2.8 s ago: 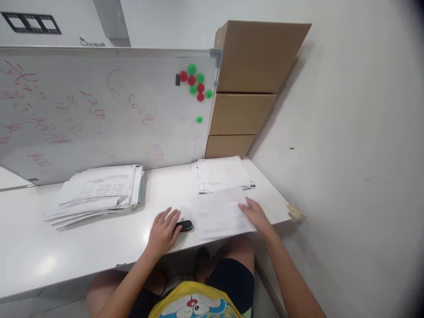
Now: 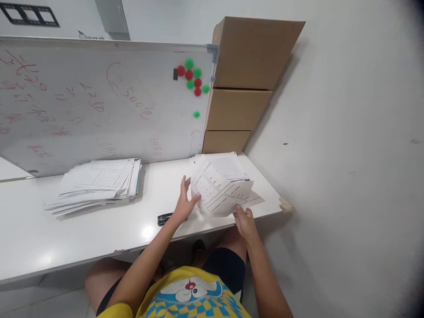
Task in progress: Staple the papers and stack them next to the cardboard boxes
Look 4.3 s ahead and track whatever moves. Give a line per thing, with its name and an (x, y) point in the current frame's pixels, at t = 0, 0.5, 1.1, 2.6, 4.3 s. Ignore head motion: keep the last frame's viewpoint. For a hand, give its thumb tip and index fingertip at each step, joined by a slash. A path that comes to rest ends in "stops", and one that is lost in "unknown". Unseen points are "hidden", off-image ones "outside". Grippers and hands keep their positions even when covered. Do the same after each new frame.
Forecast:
black stapler: (168, 218) (168, 218) (168, 218) (180, 218) (182, 220)
set of printed worksheets: (224, 192) (230, 191) (231, 204) (214, 226) (221, 170)
left hand: (198, 192)/(186, 177) (203, 203)/(201, 194) (204, 203)/(210, 199) (182, 219)/(185, 210) (122, 197)/(116, 187)
right hand: (236, 205)/(233, 204) (243, 203)/(244, 209) (252, 201)/(250, 195) (228, 218)/(226, 217) (257, 196)/(270, 187)

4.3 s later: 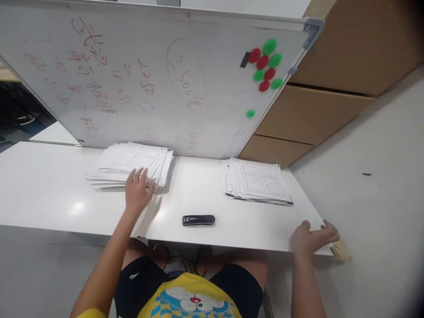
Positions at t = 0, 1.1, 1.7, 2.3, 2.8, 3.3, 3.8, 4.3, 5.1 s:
black stapler: (199, 220) (199, 220) (199, 220) (199, 220) (199, 220) (199, 220) (213, 216) (214, 215) (218, 218)
set of printed worksheets: (134, 161) (204, 225) (229, 228) (248, 236) (254, 239) (271, 242) (260, 237) (259, 241) (255, 241)
left hand: (153, 183)/(148, 171) (203, 237)/(212, 226) (195, 214)/(201, 210) (212, 226)/(213, 233) (227, 238)/(234, 229) (234, 241)/(235, 238) (215, 222)/(220, 210) (217, 221)/(221, 211) (217, 222)/(226, 215)
right hand: (305, 222)/(327, 218) (225, 222)/(225, 216) (259, 236)/(259, 230) (271, 239)/(267, 231) (273, 240)/(270, 235) (289, 244)/(285, 237) (279, 238)/(276, 234) (277, 241)/(274, 236) (275, 241)/(269, 233)

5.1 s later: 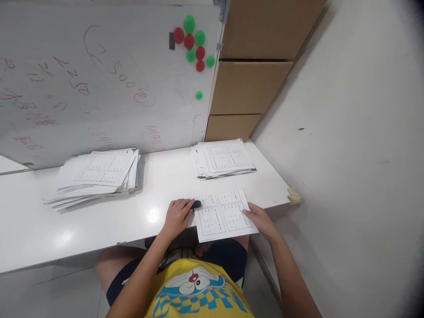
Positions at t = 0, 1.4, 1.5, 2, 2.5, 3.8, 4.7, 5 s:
black stapler: (193, 205) (185, 209) stops
set of printed worksheets: (224, 215) (227, 159) stops
set of printed worksheets: (106, 168) (103, 171) (110, 172) (201, 199) (191, 216) (184, 216) (195, 212) (189, 223)
left hand: (190, 209)/(197, 200) (124, 184)/(119, 177) (129, 189)/(126, 183) (173, 215)/(176, 205) (121, 196)/(126, 193) (164, 221)/(163, 215) (168, 225)/(172, 218) (169, 227)/(173, 220)
right hand: (241, 209)/(237, 204) (243, 200)/(246, 191) (242, 204)/(241, 196) (198, 206)/(203, 189) (207, 216)/(204, 204) (207, 218)/(204, 210) (212, 217)/(210, 211) (214, 218)/(212, 214)

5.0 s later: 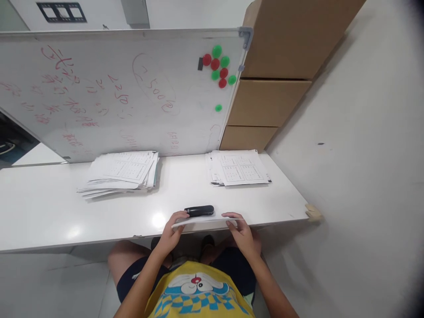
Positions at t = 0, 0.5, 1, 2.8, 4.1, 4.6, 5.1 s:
set of printed worksheets: (204, 222) (238, 224) (240, 219) (240, 170) (244, 167) stops
set of printed worksheets: hidden hidden (131, 166) (130, 168) (203, 238) (185, 220) (182, 216)
left hand: (184, 225)/(188, 219) (203, 218)/(203, 203) (202, 210)/(205, 201) (138, 181)/(137, 174) (142, 188)/(136, 181) (173, 235)/(183, 228) (185, 241)/(191, 231)
right hand: (228, 222)/(225, 218) (256, 224)/(254, 223) (258, 223)/(257, 219) (260, 172)/(262, 164) (218, 238)/(216, 228) (204, 224)/(199, 217) (197, 225)/(193, 218)

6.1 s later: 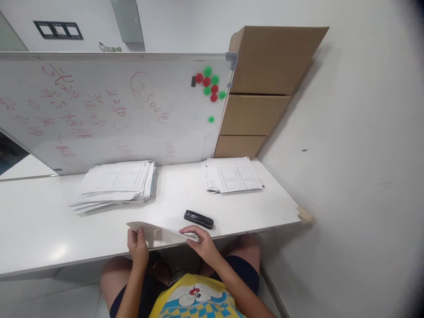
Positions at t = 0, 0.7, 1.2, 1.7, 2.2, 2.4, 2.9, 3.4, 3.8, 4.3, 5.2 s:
black stapler: (199, 219) (199, 219) (204, 213) (201, 210) (203, 209) (204, 209) (200, 206) (192, 214) stops
set of printed worksheets: (162, 233) (165, 222) (253, 224) (234, 217) (233, 220) (234, 221) (243, 211) (237, 177) stops
set of printed worksheets: hidden hidden hidden hidden hidden hidden (127, 173) (124, 180) (130, 188) (171, 198) (195, 227)
left hand: (142, 227)/(141, 230) (146, 229)/(146, 226) (203, 220)/(204, 213) (201, 214)/(202, 206) (200, 214)/(204, 204) (199, 213)/(206, 205) (197, 211)/(202, 202) (148, 182)/(140, 172) (147, 199)/(152, 188) (186, 237)/(188, 216) (173, 226)/(174, 220)
right hand: (188, 238)/(183, 233) (191, 221)/(185, 218) (267, 229)/(265, 226) (249, 214)/(245, 211) (246, 217)/(243, 213) (246, 216)/(243, 213) (257, 202)/(255, 200) (246, 168)/(249, 161) (199, 194)/(202, 186) (189, 206)/(192, 197) (217, 224)/(218, 219)

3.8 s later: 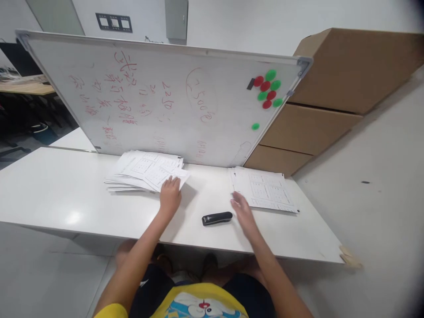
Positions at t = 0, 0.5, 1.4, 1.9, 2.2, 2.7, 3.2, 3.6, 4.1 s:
black stapler: (217, 218) (217, 218) (217, 218) (225, 214) (223, 214) (226, 214) (229, 216) (222, 217) (222, 217)
set of printed worksheets: (166, 177) (211, 197) (231, 233) (260, 236) (266, 230) (264, 237) (263, 237) (295, 215) (271, 190)
left hand: (176, 191)/(182, 181) (214, 240)/(220, 219) (202, 224)/(201, 219) (232, 226)/(231, 214) (225, 217)/(226, 209) (227, 219)/(228, 209) (226, 218)/(233, 211) (193, 191)/(194, 179) (164, 191)/(168, 187)
right hand: (232, 198)/(233, 191) (224, 209)/(225, 200) (249, 235)/(249, 230) (276, 235)/(272, 230) (280, 232)/(275, 227) (277, 235)/(273, 229) (278, 235)/(272, 229) (320, 220)/(315, 215) (291, 193)/(301, 185)

